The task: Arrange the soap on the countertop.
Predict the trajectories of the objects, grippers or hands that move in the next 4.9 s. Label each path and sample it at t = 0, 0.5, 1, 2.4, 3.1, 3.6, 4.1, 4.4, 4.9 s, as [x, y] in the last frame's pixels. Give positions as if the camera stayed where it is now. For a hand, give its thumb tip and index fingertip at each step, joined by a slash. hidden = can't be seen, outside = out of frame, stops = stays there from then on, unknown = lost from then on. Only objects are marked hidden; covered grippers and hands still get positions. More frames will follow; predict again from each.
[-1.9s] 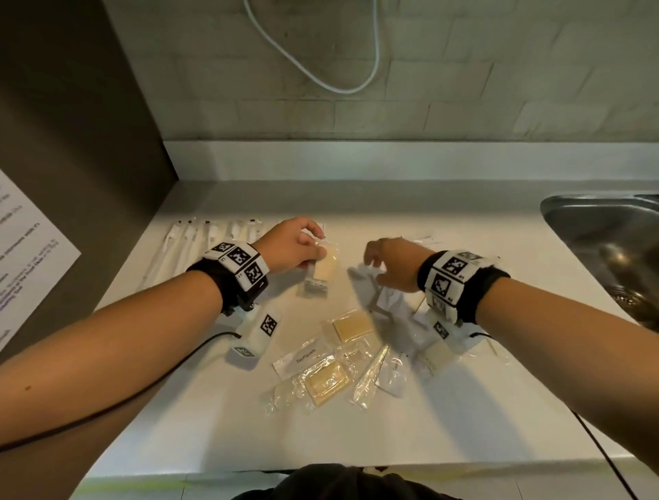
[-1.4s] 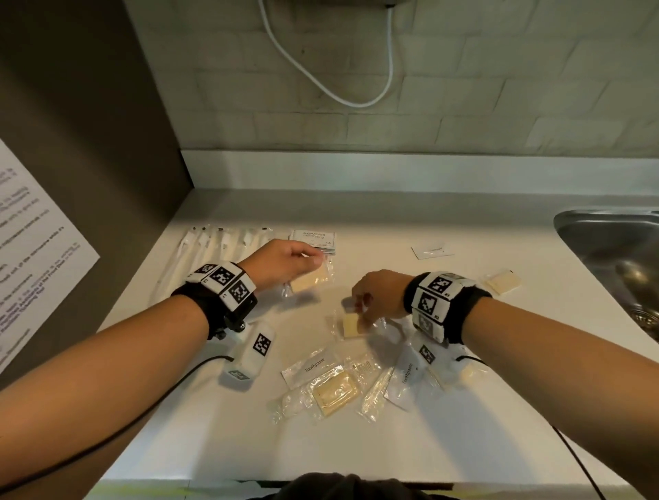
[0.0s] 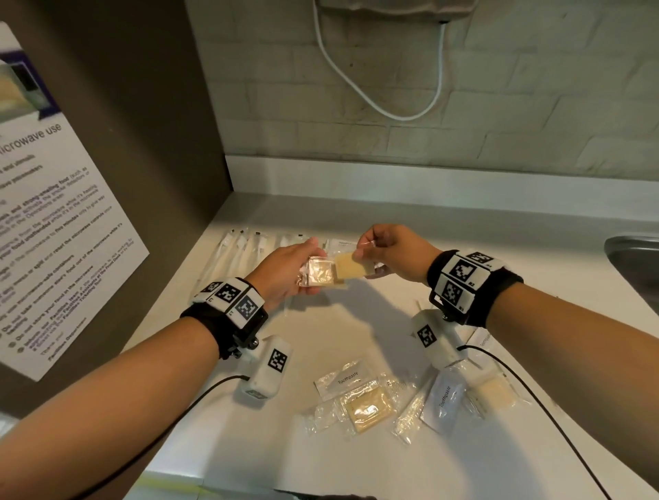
wrapped yellow soap bar: [320, 272] [321, 288] [314, 300] [454, 273] [441, 299] [441, 314] [430, 321] [400, 301] [353, 314]
wrapped yellow soap bar: [351, 266] [323, 280] [314, 298] hidden hidden hidden hidden hidden hidden
wrapped yellow soap bar: [369, 407] [369, 407] [359, 400] [453, 269] hidden hidden hidden hidden hidden
wrapped yellow soap bar: [548, 308] [548, 308] [548, 308] hidden [512, 354] hidden hidden hidden hidden
wrapped yellow soap bar: [494, 394] [494, 394] [494, 394] [494, 394] [494, 394] [497, 401] [447, 309] [401, 299] hidden
left hand: [317, 241]/[329, 257] [314, 282]/[321, 259] [301, 296]/[317, 280] [452, 269]/[459, 249] [437, 299]/[442, 277] [436, 312]/[439, 290] [456, 294]/[445, 297] [398, 306]/[395, 274] [349, 324]/[348, 306]
right hand: [356, 255]/[361, 252] [330, 276]/[345, 266] [372, 408]/[365, 382] [533, 305]/[520, 292] [520, 365]/[519, 345] [512, 407]/[501, 381] [448, 325]/[452, 290] [401, 323]/[405, 263] [365, 337]/[360, 304]

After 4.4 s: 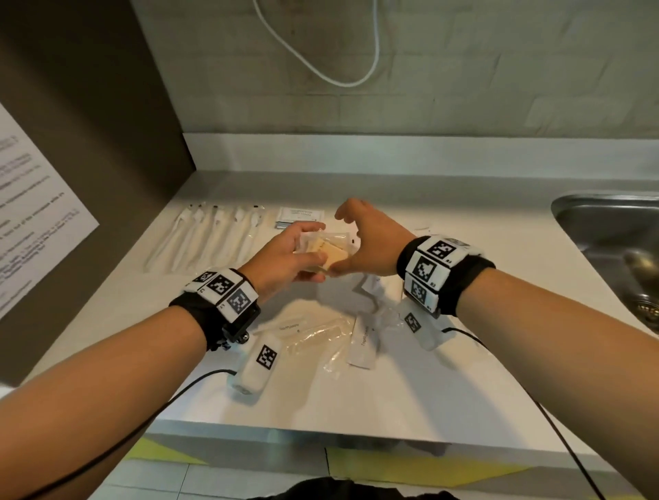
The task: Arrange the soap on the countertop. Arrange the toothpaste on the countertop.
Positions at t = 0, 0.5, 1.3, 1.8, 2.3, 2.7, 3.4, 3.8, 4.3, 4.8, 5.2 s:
wrapped yellow soap bar: [329, 254] [292, 271] [292, 283] [294, 280] [283, 249] [286, 243] [291, 246] stops
left hand: [326, 257]/[326, 229] [286, 280]/[288, 264] [286, 299]/[291, 274] [287, 292]/[288, 276] [281, 256]/[277, 252] [283, 248]/[277, 249] [286, 256]/[280, 227] [278, 265]/[299, 245] [280, 266]/[290, 247] [280, 267]/[296, 237] [303, 292]/[306, 275]
right hand: [328, 272]/[335, 219] [303, 291]/[301, 262] [296, 302]/[297, 277] [299, 290]/[302, 279] [290, 258]/[305, 237] [290, 247]/[305, 243] [296, 258]/[309, 229] [295, 269]/[299, 248] [300, 265]/[305, 248] [302, 266]/[304, 237] [345, 322]/[347, 291]

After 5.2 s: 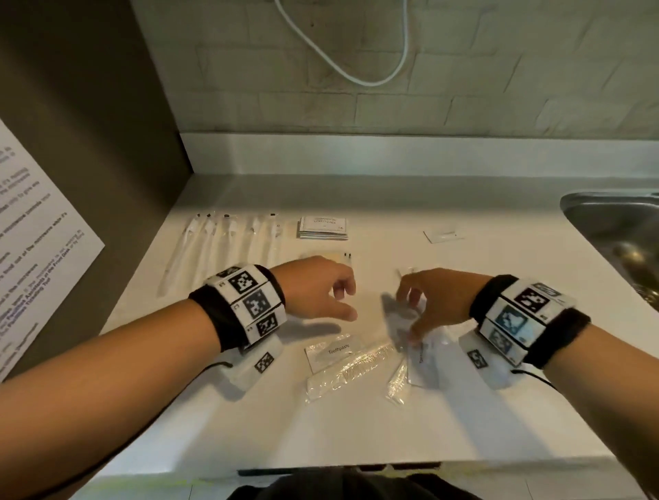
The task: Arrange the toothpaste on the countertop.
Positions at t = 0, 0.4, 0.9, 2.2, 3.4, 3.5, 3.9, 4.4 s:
comb in clear wrapper: [348, 370] [349, 353] [308, 291] [358, 296] [428, 266] [438, 274] [421, 255] [428, 261]
comb in clear wrapper: [398, 377] [398, 377] [398, 377] [394, 350] hidden hidden hidden hidden
comb in clear wrapper: hidden hidden hidden hidden hidden hidden [509, 328] [491, 323]
white toothpaste sachet: [423, 363] [405, 345] [355, 319] hidden [434, 345] stops
left hand: [360, 314]/[354, 293] [372, 336]/[360, 323] [332, 264]/[327, 258] [382, 279]/[376, 265] [436, 299]/[422, 260] [440, 307]/[429, 272] [436, 280]/[413, 254] [435, 297]/[411, 277]
right hand: [407, 342]/[397, 307] [406, 351]/[409, 318] [360, 333]/[364, 300] [410, 326]/[405, 321] [463, 312]/[461, 284] [465, 317]/[458, 294] [466, 302]/[471, 300] [473, 318]/[486, 306]

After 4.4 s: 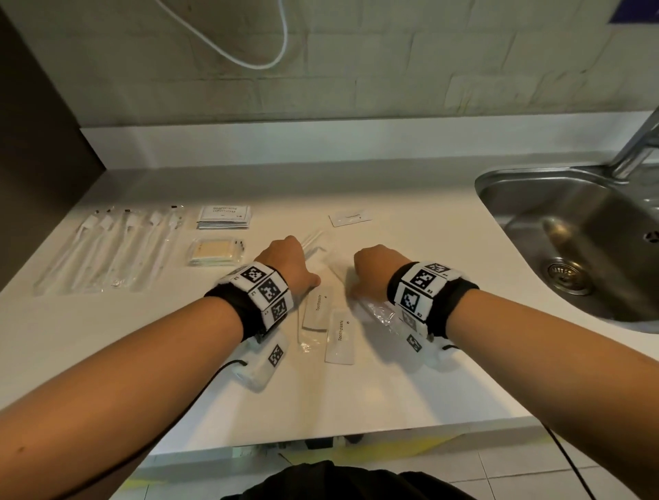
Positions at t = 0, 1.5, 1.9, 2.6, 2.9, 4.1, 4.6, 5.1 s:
comb in clear wrapper: [309, 243] [283, 213] [276, 199] [278, 214] [282, 202] [291, 200] [286, 218] [272, 225]
comb in clear wrapper: [369, 301] [313, 197] [300, 187] [303, 207] [314, 200] [344, 218] hidden hidden
comb in clear wrapper: hidden hidden hidden hidden hidden [300, 190] [298, 201] [290, 222]
white toothpaste sachet: [349, 218] [349, 218] [341, 248] [323, 316] [330, 303] stops
left hand: [320, 279]/[298, 261] [312, 197]/[307, 186] [298, 187]/[292, 181] [301, 205]/[290, 203] [312, 200]/[302, 198] [306, 209]/[297, 213] [292, 212]/[298, 215] [283, 221]/[283, 224]
right hand: [352, 297]/[364, 285] [299, 177]/[313, 181] [315, 237]/[321, 235] [299, 338]/[319, 326] [310, 208]/[333, 192] [347, 240]/[353, 240] [300, 215]/[314, 204] [293, 231]/[304, 215]

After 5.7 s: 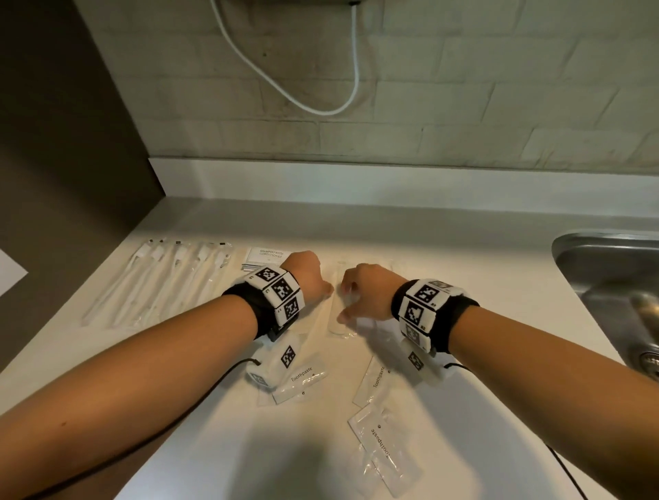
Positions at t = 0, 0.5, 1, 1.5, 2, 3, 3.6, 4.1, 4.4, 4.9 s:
comb in clear wrapper: [321, 304] [321, 300] [320, 295] [330, 299] [320, 297] [323, 294] [324, 292] [321, 282] [320, 276] [320, 276]
comb in clear wrapper: hidden [401, 276] [401, 276] [401, 276] [401, 276] [401, 276] [401, 276] [405, 287] [407, 294] [414, 280]
comb in clear wrapper: [379, 285] [379, 285] [379, 285] [379, 285] [379, 285] [379, 285] [379, 285] [378, 308] [386, 303] [390, 302]
comb in clear wrapper: [343, 299] [339, 294] [349, 301] [349, 301] [339, 301] [342, 299] [344, 299] [342, 301] [343, 291] [343, 274]
left hand: [331, 288]/[315, 271] [331, 307]/[316, 295] [321, 283]/[318, 271] [321, 316]/[321, 304] [314, 316]/[307, 304] [319, 319]/[308, 313] [321, 319]/[311, 308] [353, 305]/[353, 281] [384, 332]/[373, 315] [374, 328]/[370, 306]
right hand: [337, 318]/[344, 291] [339, 328]/[338, 305] [343, 313]/[346, 289] [339, 327]/[344, 293] [331, 328]/[337, 302] [338, 327]/[345, 297] [339, 329]/[345, 301] [374, 303]/[374, 273] [407, 328]/[404, 314] [389, 332]/[390, 313]

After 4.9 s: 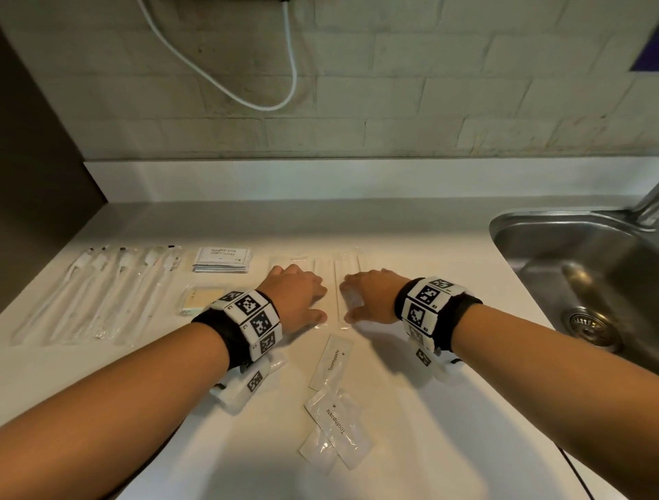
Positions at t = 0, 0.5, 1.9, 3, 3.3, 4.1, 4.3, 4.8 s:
comb in clear wrapper: [362, 266] [362, 266] [365, 289] [362, 297] [362, 297] [362, 297] [362, 297] hidden
white toothpaste sachet: hidden hidden hidden hidden hidden [258, 349] [258, 337] [266, 309]
white toothpaste sachet: [339, 427] [339, 427] [339, 427] [333, 423] [324, 424] [306, 404] [301, 365] [312, 302]
white toothpaste sachet: [332, 362] [332, 362] [332, 362] [330, 376] [317, 381] hidden hidden hidden
left hand: [329, 315]/[325, 295] [330, 317]/[323, 300] [356, 317]/[341, 306] [335, 384]/[308, 370] [313, 386]/[297, 386] [241, 376]/[254, 358] [240, 363]/[254, 344] [246, 334]/[254, 297]
right hand: [343, 317]/[344, 299] [341, 318]/[345, 304] [371, 314]/[365, 287] [352, 442]/[351, 395] [339, 446]/[322, 398] [339, 411]/[335, 405] [328, 370]/[322, 374] [328, 321]/[317, 323]

